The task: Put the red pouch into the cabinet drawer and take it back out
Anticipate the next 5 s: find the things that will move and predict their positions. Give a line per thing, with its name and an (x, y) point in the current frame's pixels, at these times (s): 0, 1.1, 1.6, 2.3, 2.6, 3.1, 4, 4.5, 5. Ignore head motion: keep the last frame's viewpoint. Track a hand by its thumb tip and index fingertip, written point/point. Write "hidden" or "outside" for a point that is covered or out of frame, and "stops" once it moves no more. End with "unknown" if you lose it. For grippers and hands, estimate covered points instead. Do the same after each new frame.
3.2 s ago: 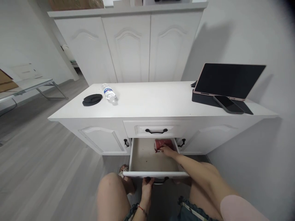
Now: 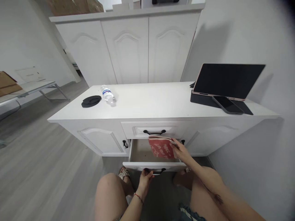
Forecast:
red cloth pouch with white lettering: (162, 147) (160, 152) (140, 158) (152, 158) (163, 159) (175, 159) (172, 165) (157, 167) (136, 165)
white drawer with black handle: (154, 168) (155, 159) (156, 160) (154, 158) (154, 158) (154, 159) stops
left hand: (154, 171)/(149, 170) (152, 165)/(150, 163) (150, 161)/(152, 157) (153, 170)/(150, 165) (154, 169)/(150, 164) (154, 166)/(150, 164) (154, 167)/(151, 164) (150, 168)/(149, 165) (131, 173)/(129, 171)
right hand: (170, 143)/(166, 140) (158, 163)/(151, 157) (140, 170)/(134, 167) (152, 169)/(147, 164) (163, 169)/(157, 164) (173, 168)/(167, 162) (166, 165)/(165, 162) (156, 166)/(157, 166) (142, 165)/(142, 165)

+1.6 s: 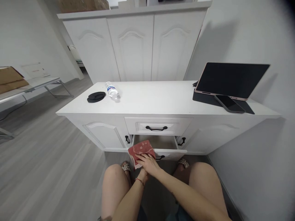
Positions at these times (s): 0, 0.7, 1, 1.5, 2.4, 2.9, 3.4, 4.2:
red cloth pouch with white lettering: (142, 152) (153, 153) (164, 154) (175, 155) (172, 160) (158, 162) (138, 159) (153, 156)
left hand: (151, 156)/(153, 152) (154, 165)/(151, 160) (154, 163)/(151, 159) (154, 161)/(151, 159) (155, 162)/(151, 159) (151, 163)/(150, 160) (133, 166)/(131, 165) (150, 160)/(150, 159)
right hand: (141, 164)/(136, 161) (153, 163)/(148, 159) (164, 163)/(158, 159) (173, 163)/(167, 158) (166, 160)/(166, 157) (156, 161)/(158, 161) (143, 160)/(143, 159) (163, 160)/(161, 152)

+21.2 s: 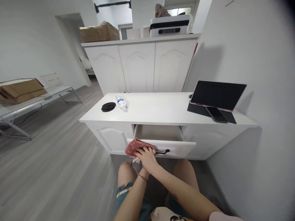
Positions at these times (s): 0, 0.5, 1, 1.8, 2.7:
red cloth pouch with white lettering: (139, 148) (150, 147) (163, 148) (180, 152) (176, 155)
left hand: (155, 146)/(155, 146) (159, 146)/(160, 145) (156, 156)/(154, 153) (155, 150)/(154, 156) (155, 150)/(154, 156)
right hand: (138, 155)/(134, 152) (150, 154)/(144, 149) (167, 156)/(158, 149) (181, 160)/(178, 151) (169, 157)/(172, 154)

